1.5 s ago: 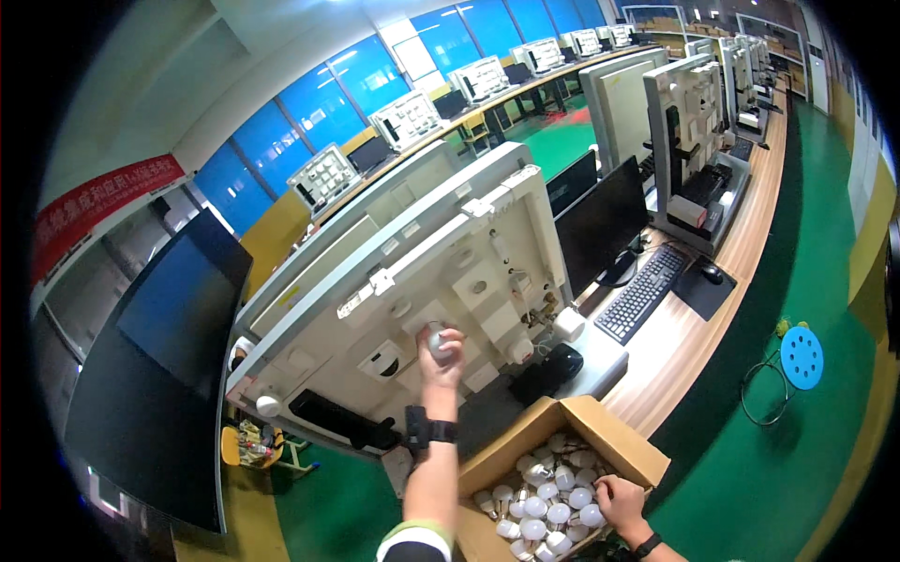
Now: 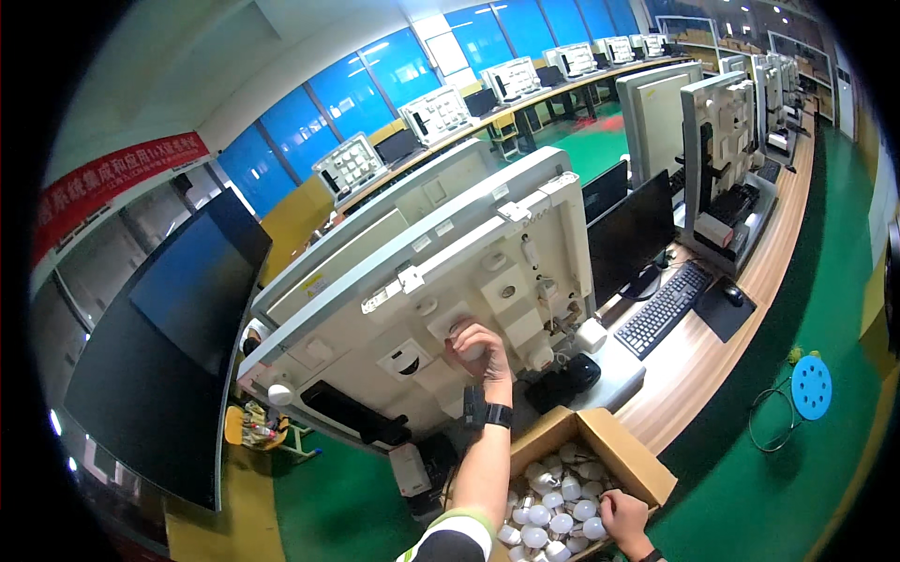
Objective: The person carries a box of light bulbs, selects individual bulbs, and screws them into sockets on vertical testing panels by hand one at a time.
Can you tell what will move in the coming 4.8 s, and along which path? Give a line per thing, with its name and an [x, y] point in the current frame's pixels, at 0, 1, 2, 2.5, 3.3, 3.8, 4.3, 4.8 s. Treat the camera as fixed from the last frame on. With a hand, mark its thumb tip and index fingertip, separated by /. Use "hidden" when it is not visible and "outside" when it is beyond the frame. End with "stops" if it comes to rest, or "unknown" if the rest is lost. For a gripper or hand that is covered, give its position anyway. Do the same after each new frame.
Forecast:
cardboard box of light bulbs: [574, 497] [574, 497] [574, 497] [534, 515] outside outside hidden hidden
white light bulb: [471, 346] [474, 349] [517, 498] hidden hidden hidden hidden hidden
left hand: [447, 342]/[454, 331] [460, 343]/[461, 341] [502, 507]/[493, 490] [489, 537]/[479, 526] [565, 515]/[566, 498] [737, 508]/[741, 489] [813, 474]/[809, 464] unknown
right hand: [606, 500]/[607, 499] [606, 504]/[606, 504] [625, 497]/[622, 495] [639, 480]/[653, 475] outside outside unknown

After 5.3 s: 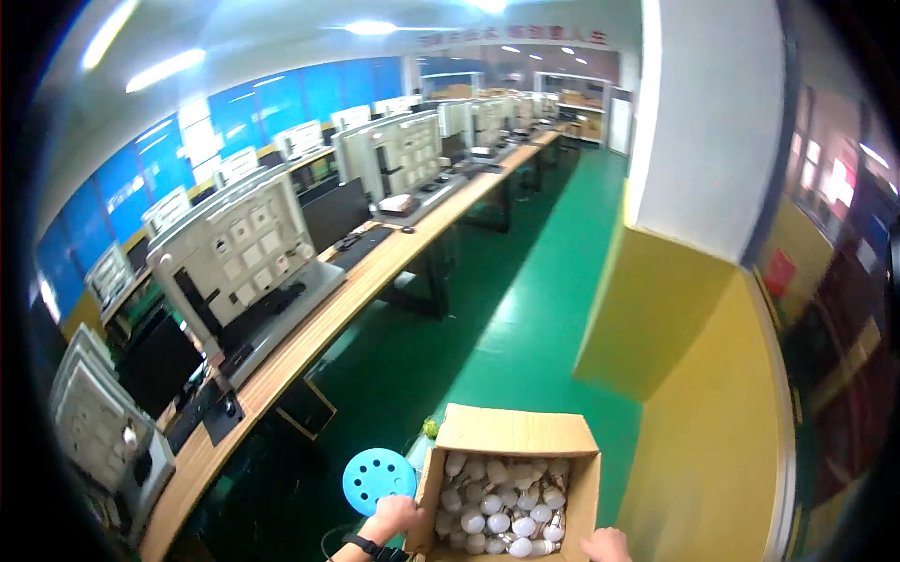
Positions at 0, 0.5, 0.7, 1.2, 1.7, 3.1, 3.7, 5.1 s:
cardboard box of light bulbs: [508, 492] [508, 345] [498, 308] [487, 228] [527, 179] [572, 143] [577, 129] [602, 122]
left hand: [422, 511]/[409, 516] [449, 378]/[439, 388] [447, 343]/[440, 352] [457, 249]/[453, 257] [500, 182]/[494, 185] [553, 145]/[551, 146] [564, 131]/[562, 132] [592, 124]/[591, 125]
right hand: [585, 537]/[595, 542] [579, 369]/[590, 378] [563, 323]/[572, 331] [536, 240]/[544, 244] [552, 199]/[558, 205] [584, 151]/[585, 154] [589, 136]/[591, 138] [608, 124]/[608, 126]

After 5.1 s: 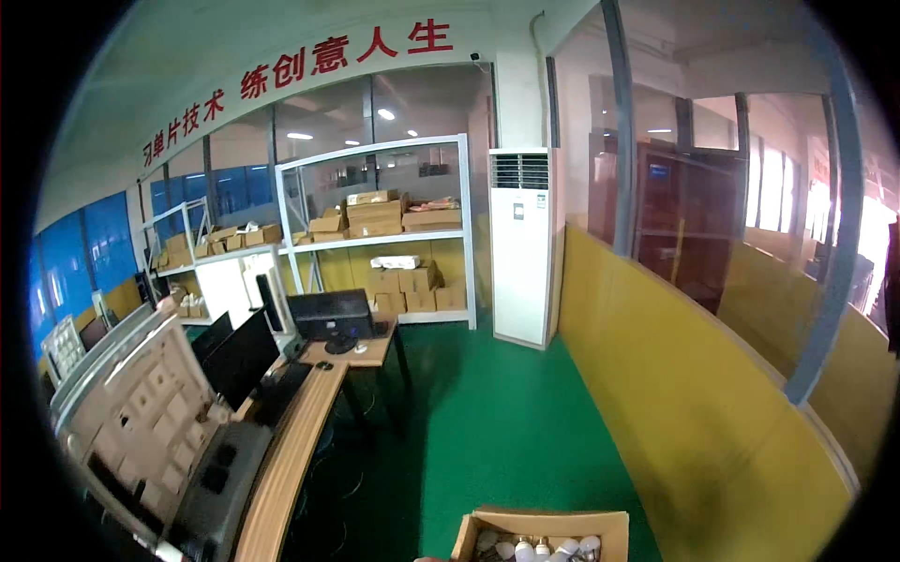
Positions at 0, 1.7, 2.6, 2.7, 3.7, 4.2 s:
cardboard box of light bulbs: [541, 540] [417, 264] [360, 266] [358, 266] [311, 282] [327, 294]
left hand: outside [404, 285]/[401, 290] [365, 276]/[368, 279] [363, 275]/[366, 278] [297, 288]/[296, 289] [310, 293]/[309, 295]
right hand: outside [439, 250]/[444, 252] [372, 250]/[375, 250] [371, 250]/[374, 249] [332, 276]/[337, 275] [351, 294]/[354, 293]

